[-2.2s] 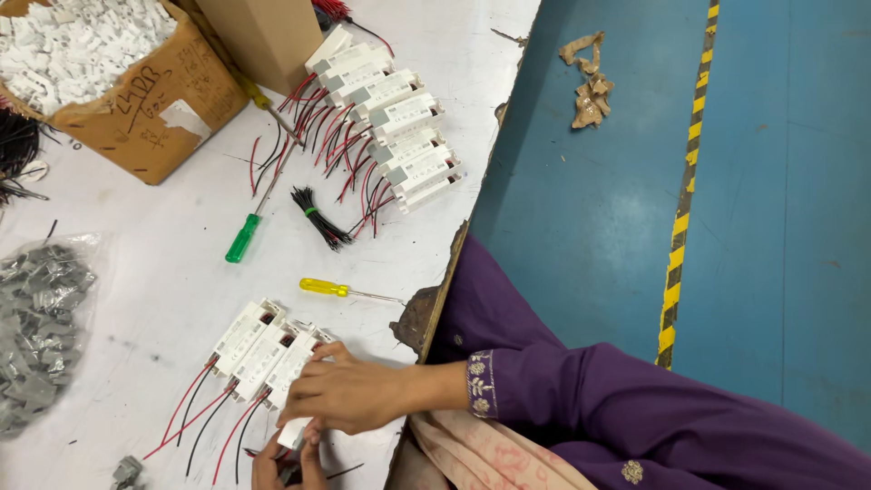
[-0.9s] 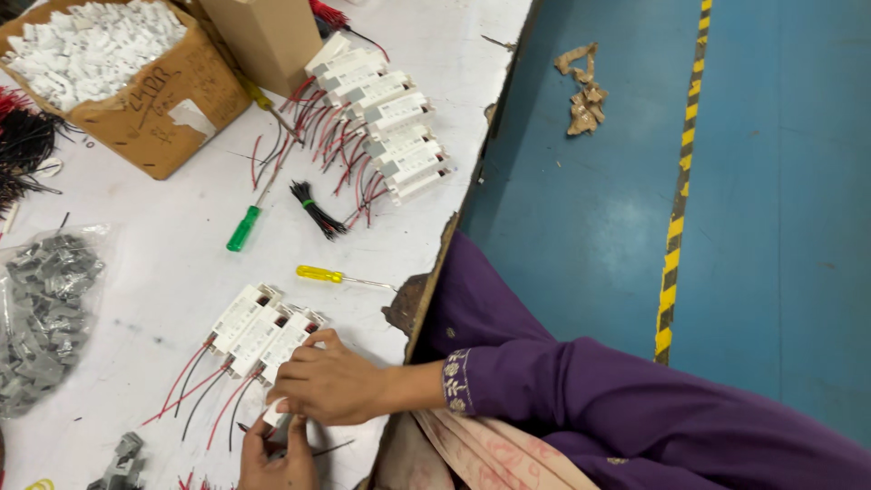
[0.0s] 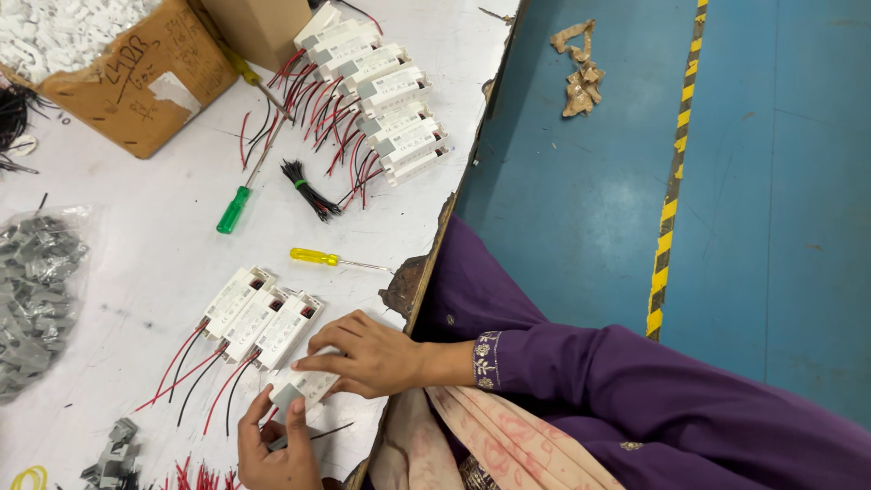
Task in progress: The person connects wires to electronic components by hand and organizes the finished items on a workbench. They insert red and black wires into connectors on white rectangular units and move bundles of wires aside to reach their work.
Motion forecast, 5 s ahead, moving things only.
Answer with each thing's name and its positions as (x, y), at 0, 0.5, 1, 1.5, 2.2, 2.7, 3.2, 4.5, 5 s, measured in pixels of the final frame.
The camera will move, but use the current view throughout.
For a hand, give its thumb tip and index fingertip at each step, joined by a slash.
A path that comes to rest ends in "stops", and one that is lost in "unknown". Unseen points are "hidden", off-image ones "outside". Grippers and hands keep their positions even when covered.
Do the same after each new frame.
white LED driver with wires: (308, 382) (301, 368) (366, 125) (352, 139) (289, 230) stops
white LED driver with wires: (284, 329) (284, 329) (284, 329) (284, 329) (284, 329) (256, 349) (297, 350) (283, 350) (269, 364)
small gray terminal cover: (286, 397) (299, 389) (397, 127) (408, 131) (393, 131) stops
small gray terminal cover: hidden hidden hidden hidden (225, 420) (212, 381) (218, 396) (252, 391) (227, 403)
left hand: (303, 398)/(273, 393) (281, 413)/(265, 398) (303, 390)/(306, 384) (274, 388)/(283, 377) (287, 387)/(291, 367) (235, 374)/(218, 369) (275, 383)/(270, 385) (280, 378)/(269, 379) (305, 371)/(273, 367)
right hand: (334, 394)/(298, 367) (336, 388)/(303, 355) (403, 149)/(389, 111) (378, 158)/(370, 137) (302, 375)/(289, 359) (285, 347)/(262, 327) (300, 358)/(268, 348) (321, 359)/(289, 340) (297, 381)/(278, 349)

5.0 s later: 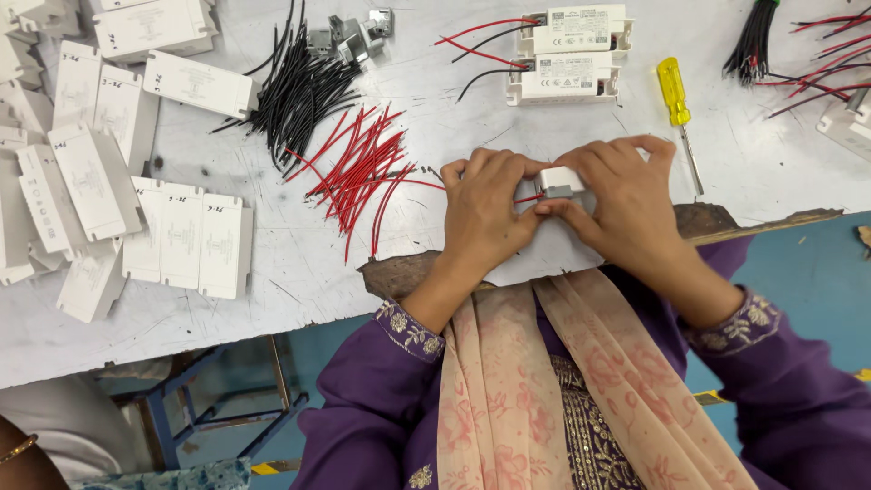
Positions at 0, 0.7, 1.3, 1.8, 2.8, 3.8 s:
white LED driver with wires: (574, 181) (565, 177) (650, 206) outside (851, 117) (851, 117)
small gray terminal cover: (558, 191) (599, 195) (638, 199) (850, 136) (832, 97) (832, 97)
left hand: (552, 206)/(541, 172) (546, 200)/(530, 179) (603, 223)/(587, 165) (575, 207)/(566, 184) (342, 119)/(322, 89) (510, 231)/(522, 216)
right hand: (539, 206)/(560, 162) (527, 175)/(549, 160) (618, 223)/(647, 185) (835, 176)/outside (632, 147)/(657, 118) (564, 238)/(579, 190)

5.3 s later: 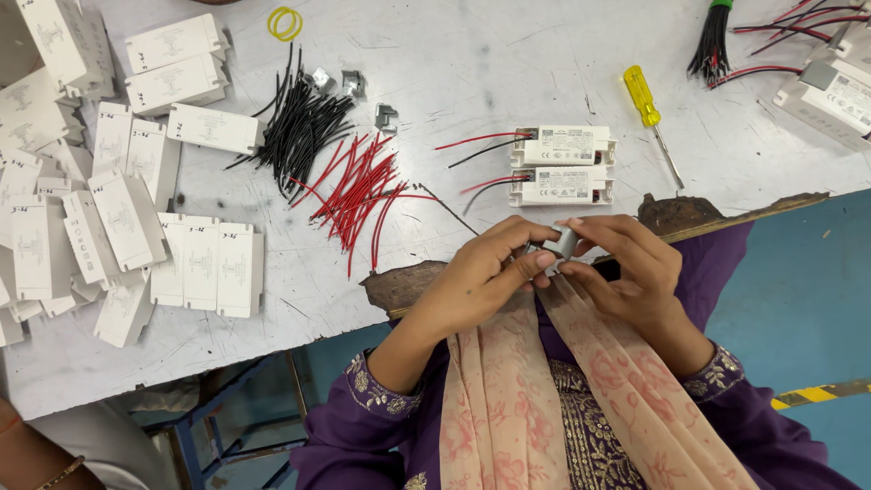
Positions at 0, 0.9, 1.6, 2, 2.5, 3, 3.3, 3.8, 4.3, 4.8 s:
white LED driver with wires: (562, 185) (595, 218) (599, 207) (597, 219) (606, 214) (605, 200) (607, 184) (573, 190) (571, 185) (578, 178)
small gray terminal cover: (561, 242) (576, 215) (580, 200) (576, 208) (589, 202) (608, 194) (618, 181) hidden hidden hidden
small gray terminal cover: hidden hidden hidden hidden hidden (437, 183) (501, 257) hidden hidden hidden
left hand: (550, 256)/(560, 243) (533, 224)/(523, 210) (553, 204)/(547, 197) (550, 205)/(541, 202) (552, 204)/(554, 195) (469, 193)/(471, 163) (525, 273)/(514, 272) (530, 213)/(525, 175) (524, 210)/(523, 180) (528, 185)/(533, 168)
right hand: (558, 259)/(575, 217) (581, 226)/(577, 192) (593, 221)/(588, 188) (593, 226)/(586, 201) (580, 215)/(574, 173) (556, 212)/(558, 173) (558, 205)/(564, 171) (545, 207)/(552, 172) (542, 198)/(554, 172) (535, 188)/(558, 159)

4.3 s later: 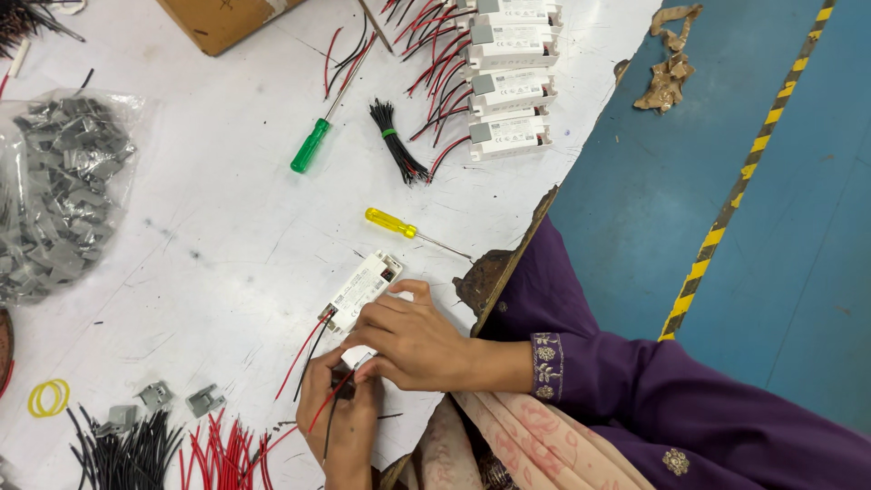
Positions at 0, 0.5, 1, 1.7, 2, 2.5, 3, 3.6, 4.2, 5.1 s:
white LED driver with wires: (367, 348) (361, 339) (364, 322) (379, 348) (374, 347) (368, 340) (540, 135) (511, 98) stops
small gray terminal cover: hidden hidden hidden (367, 375) (352, 379) (357, 370) (517, 129) (484, 119) stops
small gray terminal cover: hidden hidden (332, 392) (346, 397) (347, 392) (340, 386) (355, 376) (375, 362) (391, 331) (392, 350)
left hand: (365, 375)/(343, 356) (346, 363)/(336, 351) (366, 362)/(330, 355) (384, 368)/(353, 356) (364, 369)/(348, 349) (360, 363)/(342, 347) (330, 374)/(331, 351) (306, 380)/(353, 316) (380, 342)/(380, 320) (387, 347)/(386, 336)
right hand: (357, 375)/(351, 345) (344, 375)/(344, 337) (456, 381)/(450, 367) (386, 364)/(361, 340) (361, 388)/(358, 346) (360, 388)/(351, 339) (526, 160)/(545, 117) (422, 322)/(407, 298) (392, 318)/(394, 315) (404, 357)/(383, 343)

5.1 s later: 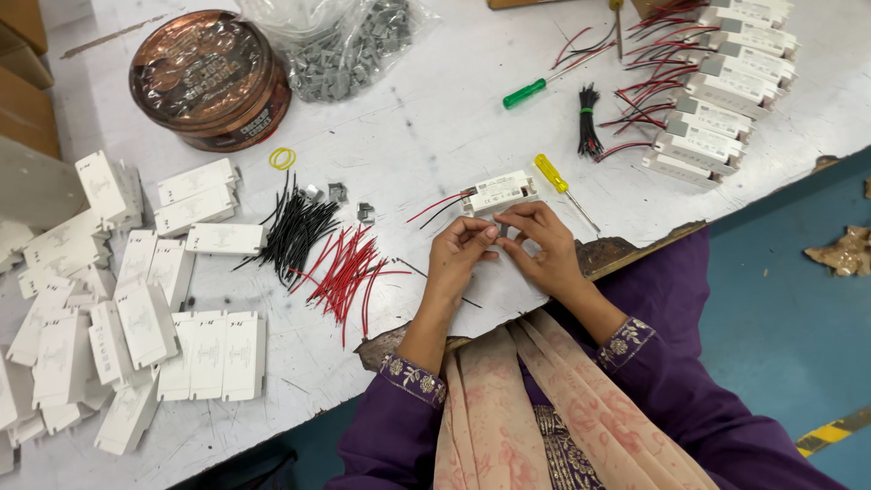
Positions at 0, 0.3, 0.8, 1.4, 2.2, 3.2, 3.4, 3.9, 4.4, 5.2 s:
white LED driver with wires: (499, 192) (499, 192) (493, 194) (492, 198) (487, 189) (487, 186) (485, 185) (487, 179) (496, 186) (486, 192)
small gray terminal cover: (495, 231) (521, 197) (467, 189) (464, 186) (464, 186) (454, 198) (453, 195) (459, 191) (467, 200) (478, 192)
left hand: (492, 228)/(494, 226) (470, 215)/(470, 205) (449, 198)/(446, 196) (449, 197)/(445, 194) (450, 197)/(449, 195) (470, 203)/(453, 187) (463, 201)/(453, 187) (463, 198)/(459, 183) (483, 207)/(471, 189) (459, 206)/(455, 190)
right hand: (501, 240)/(498, 213) (522, 212)/(521, 183) (472, 196)/(457, 177) (464, 194)/(454, 180) (469, 193)/(462, 176) (460, 204)/(465, 182) (458, 202)/(465, 180) (464, 193)/(477, 181) (475, 207)/(488, 190) (459, 203)/(471, 189)

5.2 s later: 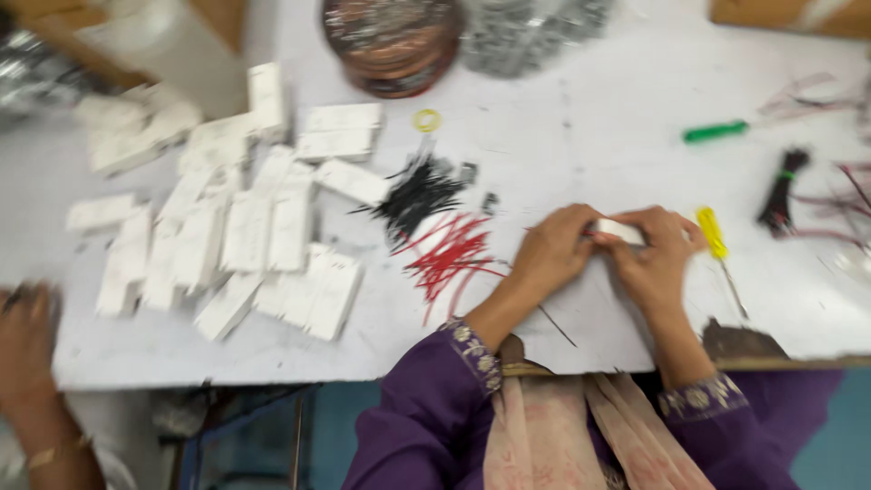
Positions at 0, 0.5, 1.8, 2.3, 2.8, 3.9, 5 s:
white LED driver with wires: (619, 231) (650, 236) hidden hidden hidden hidden hidden
white rectangular unit without wires: (352, 181) (352, 181) (352, 181) (352, 181) (352, 181) (352, 181) (349, 130)
left hand: (593, 238)/(595, 221) (624, 234)/(618, 218) (618, 226)/(620, 219) (630, 232)/(628, 221) (427, 245)/(426, 234) (339, 213)/(337, 187) (345, 189)/(359, 95)
right hand: (594, 236)/(611, 226) (632, 249)/(658, 211) (716, 283)/(731, 272) (723, 273)/(729, 270) (713, 289)/(719, 293) (708, 291)/(709, 288) (698, 289)/(701, 288)

